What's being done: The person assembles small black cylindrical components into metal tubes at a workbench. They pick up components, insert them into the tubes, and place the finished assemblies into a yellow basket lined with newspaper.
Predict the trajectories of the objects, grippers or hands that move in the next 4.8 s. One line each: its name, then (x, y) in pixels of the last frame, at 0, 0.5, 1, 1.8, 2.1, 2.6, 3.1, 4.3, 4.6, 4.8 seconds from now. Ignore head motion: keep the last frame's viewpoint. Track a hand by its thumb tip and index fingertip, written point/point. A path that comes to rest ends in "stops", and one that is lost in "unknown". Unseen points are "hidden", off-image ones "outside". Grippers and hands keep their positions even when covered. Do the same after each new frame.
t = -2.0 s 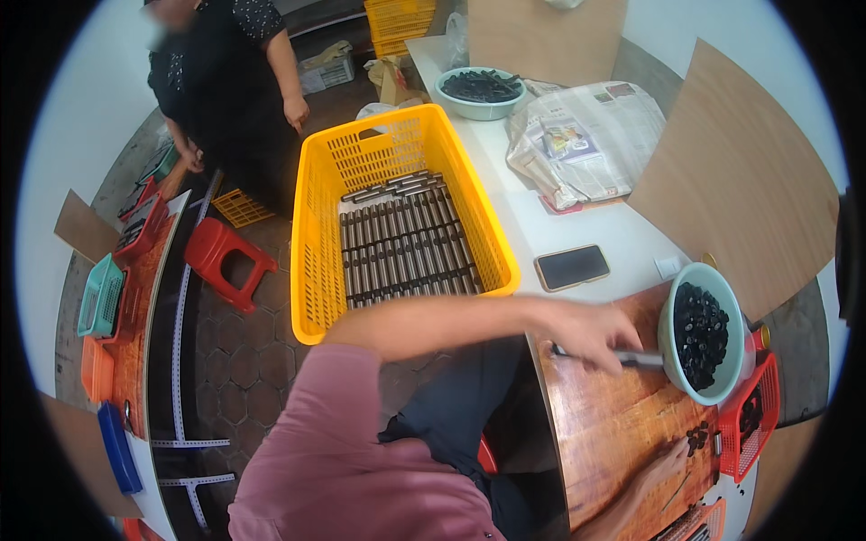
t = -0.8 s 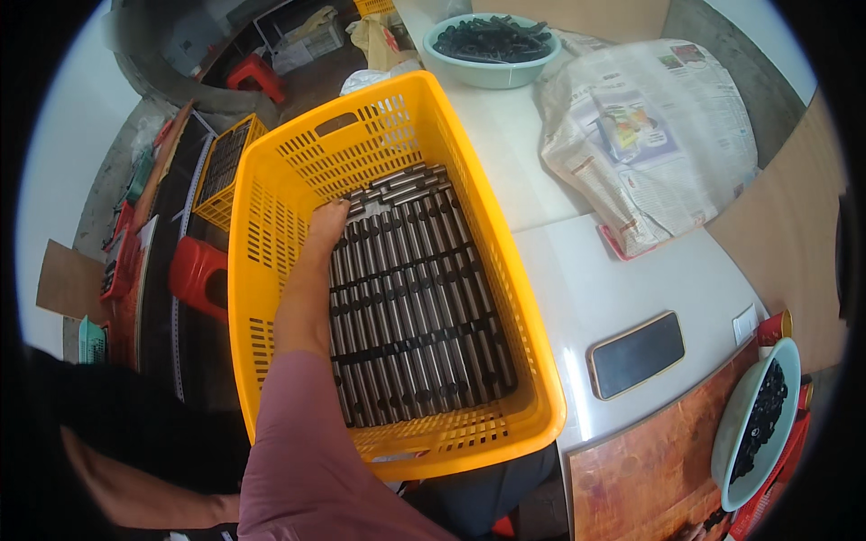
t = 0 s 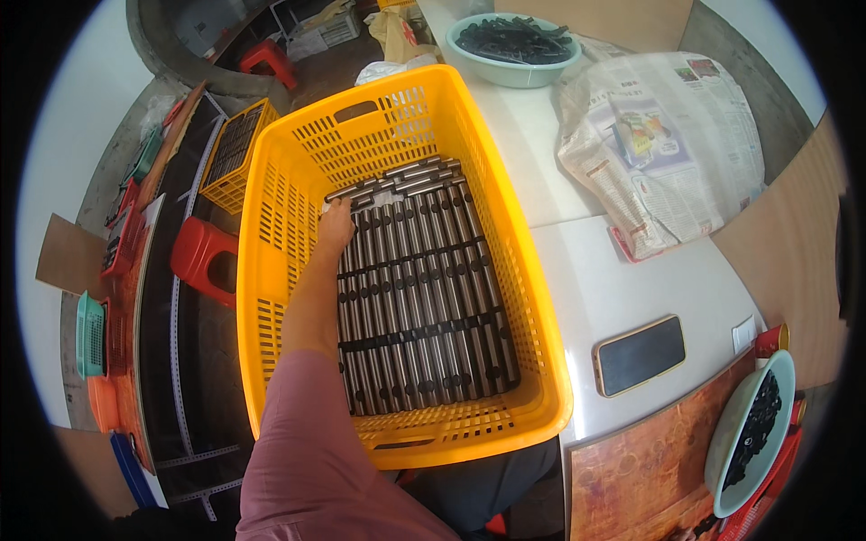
metal tube with black ends: (348, 206) (347, 204) (346, 203) (358, 189) hidden hidden hidden hidden hidden hidden
left hand: (344, 217)/(347, 202) (353, 212)/(353, 205) (364, 209)/(359, 210) (362, 201)/(362, 199) (393, 150)/(392, 141) (700, 410)/(708, 422) (713, 489)/(715, 485) (698, 497)/(701, 497) stops
right hand: (687, 529)/(679, 534) (686, 530)/(679, 533) (684, 532)/(681, 529) (691, 522)/(678, 531) (681, 510)/(668, 520) (690, 501)/(681, 500) (698, 513)/(691, 507) unknown

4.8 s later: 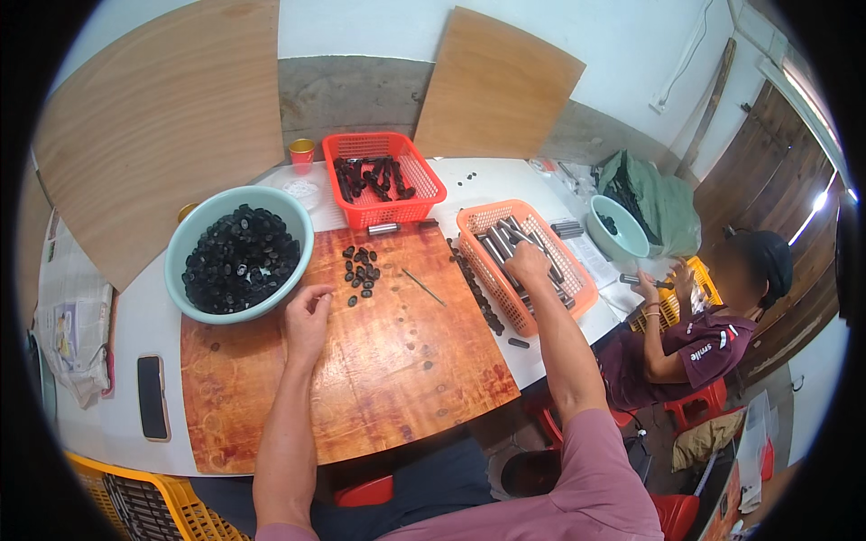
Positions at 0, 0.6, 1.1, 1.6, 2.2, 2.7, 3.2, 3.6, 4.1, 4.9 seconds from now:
metal tube with oval hole: (511, 266) (458, 245) (358, 307) (354, 309) (352, 310) (351, 311) (345, 313) (356, 313) stops
thin metal pick tool: (424, 287) (424, 287) (424, 287) (424, 287) (424, 287) (424, 287) (418, 285) (427, 282) (388, 279) (386, 288)
left hand: (328, 297)/(332, 291) (347, 300)/(351, 287) (352, 301)/(354, 282) (349, 299)/(353, 287) (349, 302)/(350, 288) (344, 298)/(352, 290) (341, 298)/(349, 294) (351, 298)/(361, 296) (354, 302)/(364, 296) (357, 302)/(366, 293)
right hand: (515, 262)/(519, 257) (470, 263)/(457, 263) (367, 323)/(365, 315) (364, 328)/(364, 321) (363, 328)/(364, 319) (365, 328)/(364, 318) (417, 287)/(419, 282) (433, 278)/(439, 276) (390, 277)/(389, 271) (386, 290)/(383, 285)

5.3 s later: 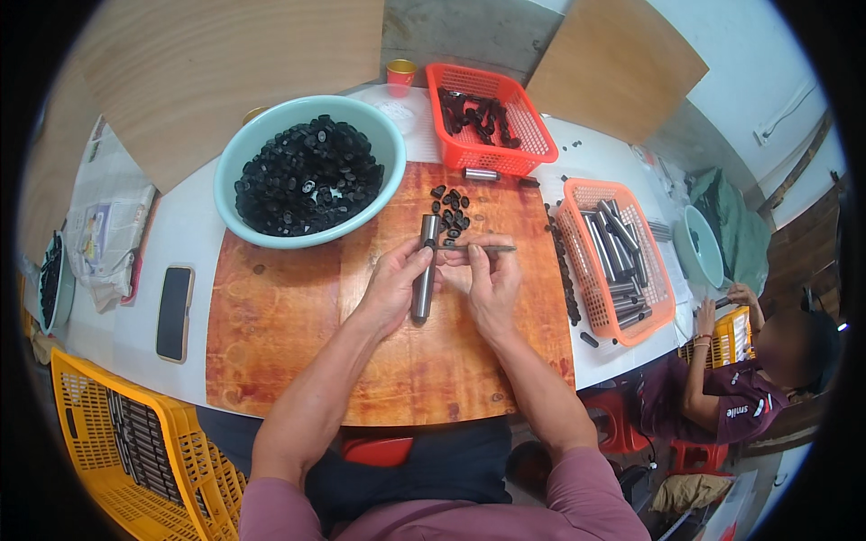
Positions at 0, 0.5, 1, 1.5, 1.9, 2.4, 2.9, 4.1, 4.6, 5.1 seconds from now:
metal tube with oval hole: (425, 269) (422, 266) (415, 253) (411, 253) (409, 254) (416, 257) (436, 272) (432, 291) (432, 265) (409, 289)
thin metal pick tool: (476, 248) (476, 246) (531, 255) (529, 262) stops
small black oval button: (447, 245) (447, 245) (447, 245) (433, 251) (441, 273) (451, 274) (457, 253) hidden hidden hidden
left hand: (432, 248)/(444, 242) (426, 245)/(436, 245) (405, 237)/(418, 234) (402, 233)/(415, 229) (400, 236)/(414, 232) (407, 241)/(421, 235) (436, 258)/(447, 244) (446, 266)/(456, 278) (437, 269)/(439, 267) (408, 303)/(417, 278)
right hand: (472, 247)/(471, 242) (478, 240)/(477, 236) (525, 253)/(533, 246) (434, 252)/(438, 244) (448, 270)/(452, 261) (451, 283)/(453, 269) (450, 266)/(454, 249) (462, 249)/(455, 239) (463, 244)/(455, 231) (434, 280)/(429, 269)

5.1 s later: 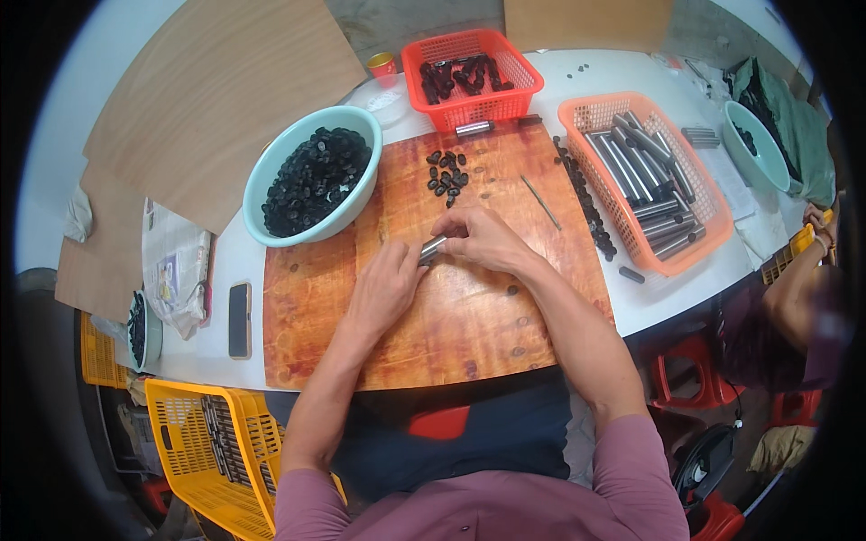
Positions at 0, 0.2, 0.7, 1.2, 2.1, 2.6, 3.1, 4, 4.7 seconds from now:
metal tube with oval hole: (421, 256) (420, 258) (427, 265) (425, 267) (430, 270) (412, 256) (402, 301) (213, 341) (229, 456)
left hand: (423, 269)/(423, 244) (424, 271)/(421, 246) (431, 274)/(428, 254) (431, 273)/(426, 255) (431, 275)/(425, 260) (424, 251)/(423, 247) (402, 271)/(420, 278) (215, 347)/(211, 321) (235, 457)/(231, 455)
right hand: (444, 243)/(439, 233) (445, 249)/(439, 238) (445, 242)/(447, 237) (421, 213)/(434, 214) (427, 216)/(441, 220) (463, 181)/(457, 207) (449, 188)/(448, 212) (490, 163)/(492, 178) (500, 163)/(506, 158)

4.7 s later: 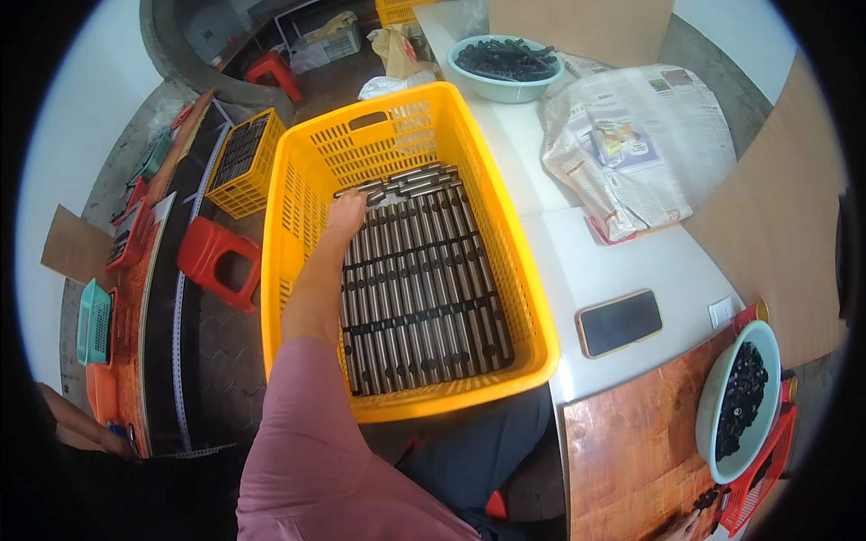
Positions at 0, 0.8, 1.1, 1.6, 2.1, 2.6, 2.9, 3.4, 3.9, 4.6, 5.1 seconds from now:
newspaper sheet: (636, 146) (636, 146) (636, 146) (636, 146) (636, 146) (636, 146) (636, 146) (636, 146) (633, 136) (655, 186) (576, 330)
left hand: (362, 208)/(362, 201) (370, 211)/(373, 200) (403, 212)/(386, 199) (393, 191)/(383, 178) (473, 254)/(471, 239) unknown
right hand: (697, 511)/(699, 507) (701, 502)/(700, 502) (705, 492)/(701, 493) (697, 515)/(688, 515) (700, 505)/(685, 512) (697, 500)/(679, 503) (697, 502)/(678, 508) (694, 506)/(677, 512) (690, 510)/(672, 517) (700, 514)/(686, 516) (614, 470)/(659, 438)

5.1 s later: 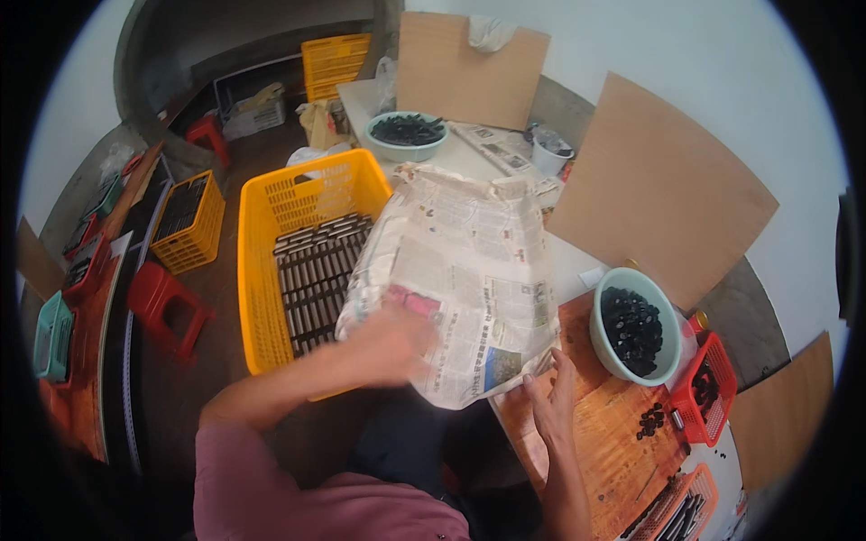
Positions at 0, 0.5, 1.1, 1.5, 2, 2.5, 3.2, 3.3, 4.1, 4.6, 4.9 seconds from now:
newspaper sheet: (457, 281) (452, 274) (436, 301) (444, 300) (432, 288) (410, 270) (421, 287) (417, 284) (414, 268) (422, 276) (391, 251)
left hand: (423, 374)/(429, 342) (374, 237)/(362, 227) (370, 392)/(365, 369) (330, 293)/(325, 271) (284, 223)/(283, 229) (278, 293)/(273, 262) (272, 276)/(266, 259) (301, 256)/(291, 252) (269, 227)/(276, 218) (308, 231)/(313, 212) (265, 218)/(264, 190)
right hand: (526, 382)/(554, 352) (489, 403)/(502, 366) (586, 306)/(601, 285) (535, 410)/(564, 381) (502, 442)/(510, 428) (566, 367)/(575, 347) (537, 373)/(538, 359) (526, 380)/(536, 358) (463, 369)/(458, 349) (493, 373)/(493, 355) (481, 336)/(476, 317)

